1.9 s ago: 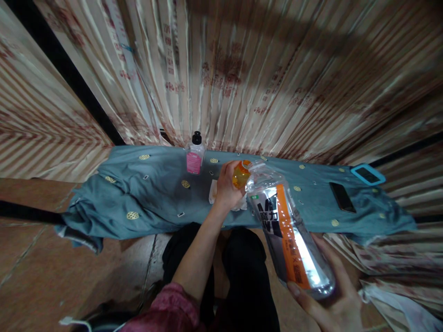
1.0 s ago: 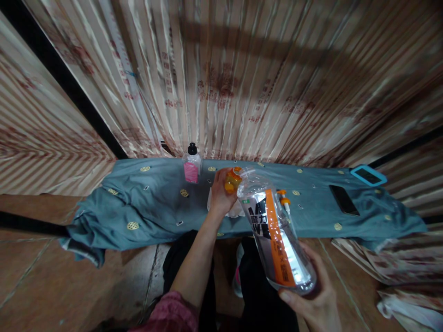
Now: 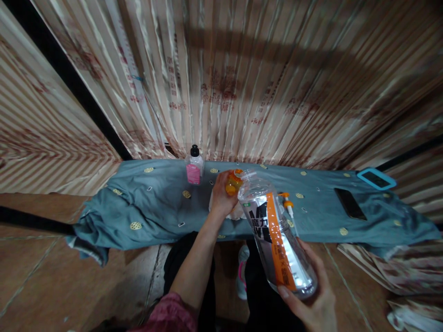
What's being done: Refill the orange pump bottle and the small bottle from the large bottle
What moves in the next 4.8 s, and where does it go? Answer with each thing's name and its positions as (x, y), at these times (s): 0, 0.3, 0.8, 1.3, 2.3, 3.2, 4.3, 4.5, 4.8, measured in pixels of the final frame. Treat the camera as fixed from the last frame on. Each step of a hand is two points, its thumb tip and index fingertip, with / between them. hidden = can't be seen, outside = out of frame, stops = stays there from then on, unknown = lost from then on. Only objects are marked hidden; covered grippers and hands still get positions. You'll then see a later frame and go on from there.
large clear bottle with silver and orange label: (276, 235) (276, 235) (278, 237) (278, 234) (280, 233) (286, 233) (282, 224) stops
left hand: (247, 185)/(235, 174) (245, 187)/(235, 174) (245, 188)/(236, 173) (241, 190)/(236, 173) (243, 187)/(239, 171) (248, 186)/(245, 171) (251, 182)/(243, 167) (249, 184)/(242, 169) (244, 184)/(239, 171)
right hand: (278, 275)/(297, 246) (279, 282)/(299, 246) (279, 278)/(300, 249) (281, 278)/(300, 246) (282, 270)/(302, 245) (288, 271)/(309, 249) (284, 263)/(302, 234) (285, 264)/(301, 235) (288, 262)/(300, 236)

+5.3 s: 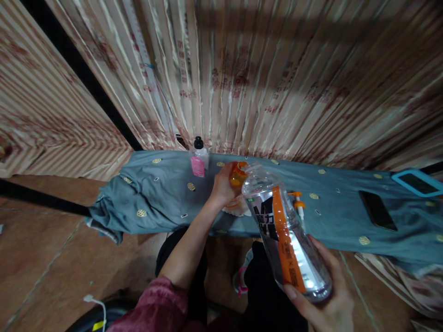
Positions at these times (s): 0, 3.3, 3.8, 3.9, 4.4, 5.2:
large clear bottle with silver and orange label: (285, 233) hidden (295, 250) stops

